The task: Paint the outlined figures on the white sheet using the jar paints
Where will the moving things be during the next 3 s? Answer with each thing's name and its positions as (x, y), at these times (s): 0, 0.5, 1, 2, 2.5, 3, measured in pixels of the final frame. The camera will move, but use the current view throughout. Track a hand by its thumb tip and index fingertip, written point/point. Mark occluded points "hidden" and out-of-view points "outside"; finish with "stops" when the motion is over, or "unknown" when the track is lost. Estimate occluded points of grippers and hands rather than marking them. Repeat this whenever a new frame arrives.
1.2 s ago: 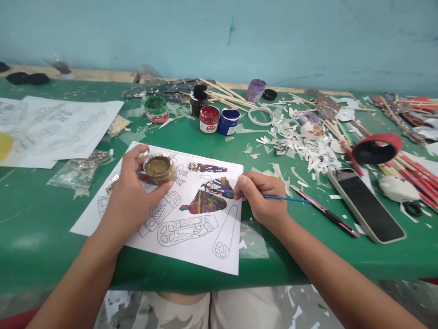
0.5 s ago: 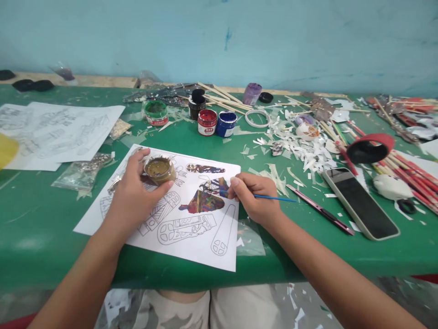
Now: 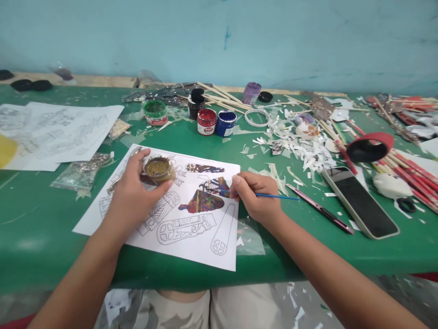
blue paintbrush: (256, 195) (258, 196) (260, 196) (253, 178) stops
right hand: (231, 177)/(233, 199) (230, 179)/(234, 200) (232, 178)/(239, 200) (220, 167)/(236, 188) stops

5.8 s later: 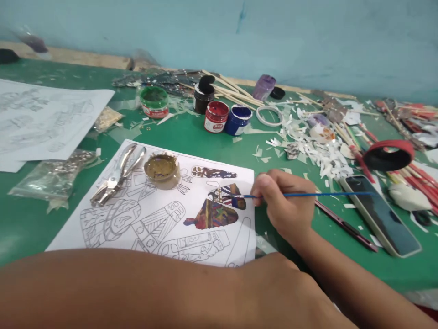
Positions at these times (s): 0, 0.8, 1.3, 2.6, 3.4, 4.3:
blue paintbrush: (294, 195) (290, 195) (291, 196) (289, 196) (284, 178) (280, 180)
right hand: (256, 176)/(259, 205) (240, 178)/(257, 206) (242, 178)/(259, 207) (240, 177)/(257, 205) (246, 160)/(261, 192) (238, 167)/(255, 195)

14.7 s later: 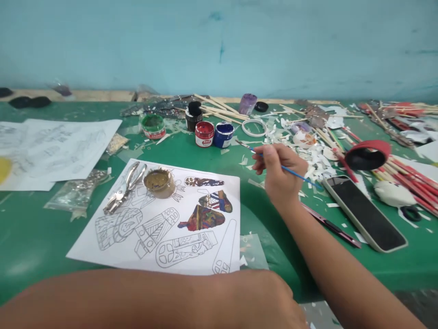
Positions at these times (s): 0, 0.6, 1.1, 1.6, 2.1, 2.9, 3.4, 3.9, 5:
blue paintbrush: (277, 164) (299, 234) (278, 232) (277, 231) (275, 235) (268, 195) (239, 146) (239, 143) (243, 144)
ochre paint jar: (159, 183) (159, 183) (159, 183) (159, 183) (159, 183) (172, 148) (185, 157) (188, 157) (188, 157)
left hand: outside (115, 247)/(118, 236) (118, 227)/(105, 204) (145, 198)/(151, 196) (167, 174)/(169, 158) (182, 151)/(166, 136) (191, 163)/(186, 146) (196, 166)/(191, 147) (195, 166)/(190, 147)
right hand: (268, 145)/(255, 154) (288, 213)/(269, 213) (270, 228)/(261, 226) (271, 224)/(261, 223) (268, 225)/(255, 216) (264, 189)/(256, 190) (246, 127)/(230, 147) (248, 126)/(233, 147) (246, 131)/(232, 147)

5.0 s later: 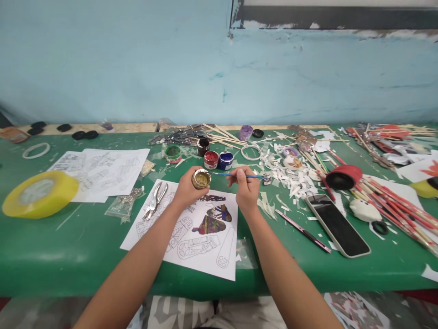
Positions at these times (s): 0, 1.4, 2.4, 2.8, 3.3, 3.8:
blue paintbrush: (238, 175) (233, 183) (239, 178) (239, 178) (237, 178) (242, 177)
right hand: (240, 168)/(231, 176) (235, 174)/(227, 187) (242, 168)/(234, 180) (243, 167)/(234, 178) (241, 165)/(234, 178) (249, 164)/(239, 177)

